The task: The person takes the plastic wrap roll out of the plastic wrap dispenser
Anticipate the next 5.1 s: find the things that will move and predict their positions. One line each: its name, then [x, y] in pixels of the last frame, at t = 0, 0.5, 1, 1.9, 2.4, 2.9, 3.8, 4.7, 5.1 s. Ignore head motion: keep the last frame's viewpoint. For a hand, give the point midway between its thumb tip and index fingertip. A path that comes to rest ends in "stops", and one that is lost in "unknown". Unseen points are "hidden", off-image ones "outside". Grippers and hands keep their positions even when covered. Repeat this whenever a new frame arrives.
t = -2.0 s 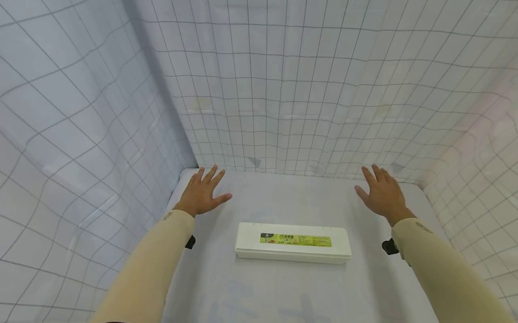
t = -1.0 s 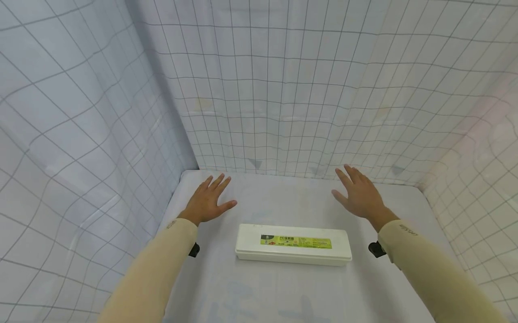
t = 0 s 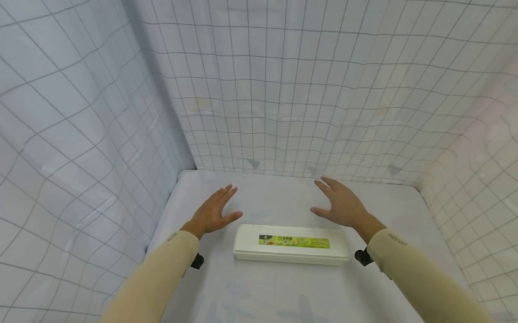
left hand: [232, 201] [237, 209] [241, 220] [241, 235] [237, 240] [242, 244] stops
right hand: [305, 195] [295, 205] [284, 219] [278, 232] [275, 237] [269, 242] stops

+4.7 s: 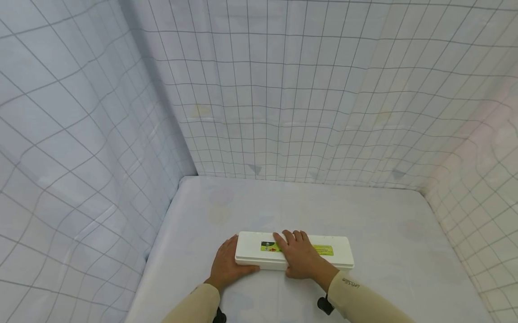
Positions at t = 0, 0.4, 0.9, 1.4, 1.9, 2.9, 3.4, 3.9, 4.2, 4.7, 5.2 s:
white dispenser lid with green label: [295, 248] [294, 247] [295, 244] [295, 244] [293, 242] [298, 240] [304, 241] [311, 240] [316, 239] [324, 239] [330, 237]
right hand: [272, 250] [272, 249] [272, 247] [273, 247] [270, 244] [269, 241] [275, 240] [281, 239] [286, 238] [294, 236] [299, 233]

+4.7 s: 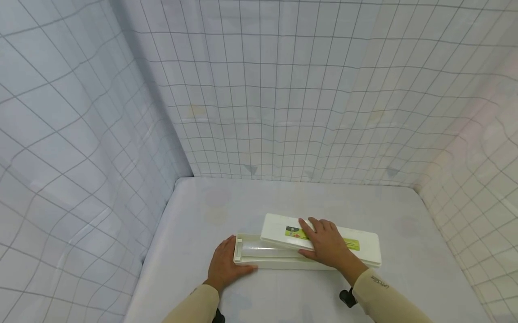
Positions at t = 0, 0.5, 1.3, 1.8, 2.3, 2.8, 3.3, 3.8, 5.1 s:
white dispenser lid with green label: [321, 238] [326, 235] [337, 233] [348, 233] [364, 235] [377, 240] [392, 248] [412, 258] [437, 274]
right hand: [290, 235] [295, 232] [306, 228] [317, 227] [333, 225] [346, 228] [360, 234] [381, 241] [422, 268]

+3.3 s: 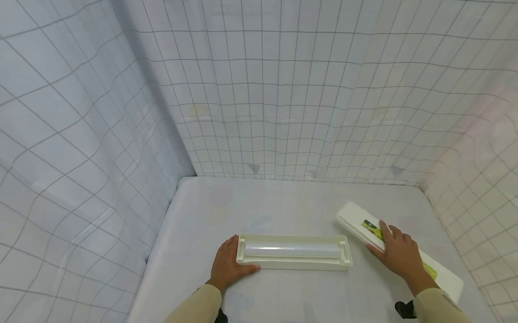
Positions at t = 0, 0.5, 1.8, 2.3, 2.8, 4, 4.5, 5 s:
white dispenser lid with green label: [397, 249] [418, 259] [444, 275] [445, 276] [446, 276] [441, 272] stops
right hand: [365, 234] [385, 241] [428, 268] [430, 272] [427, 267] [384, 224] [351, 226] [331, 229]

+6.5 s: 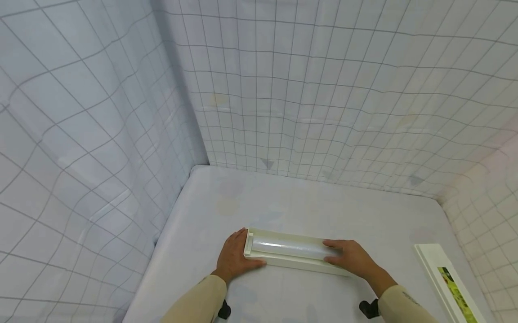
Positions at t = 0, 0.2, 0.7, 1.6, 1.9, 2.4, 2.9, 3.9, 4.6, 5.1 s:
plastic wrap roll: [299, 248] [299, 248] [299, 248] [299, 249] [299, 249] [300, 247] [303, 245] [321, 230] [336, 218] [352, 216]
right hand: [314, 250] [313, 252] [309, 253] [304, 253] [304, 253] [307, 252] [310, 249] [327, 235] [341, 227] [356, 228]

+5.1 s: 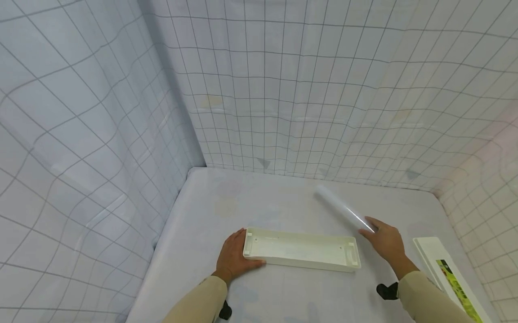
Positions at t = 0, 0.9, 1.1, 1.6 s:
plastic wrap roll: [350, 213] [372, 216] [375, 218] [374, 222]
right hand: [354, 224] [376, 233] [379, 235] [379, 240]

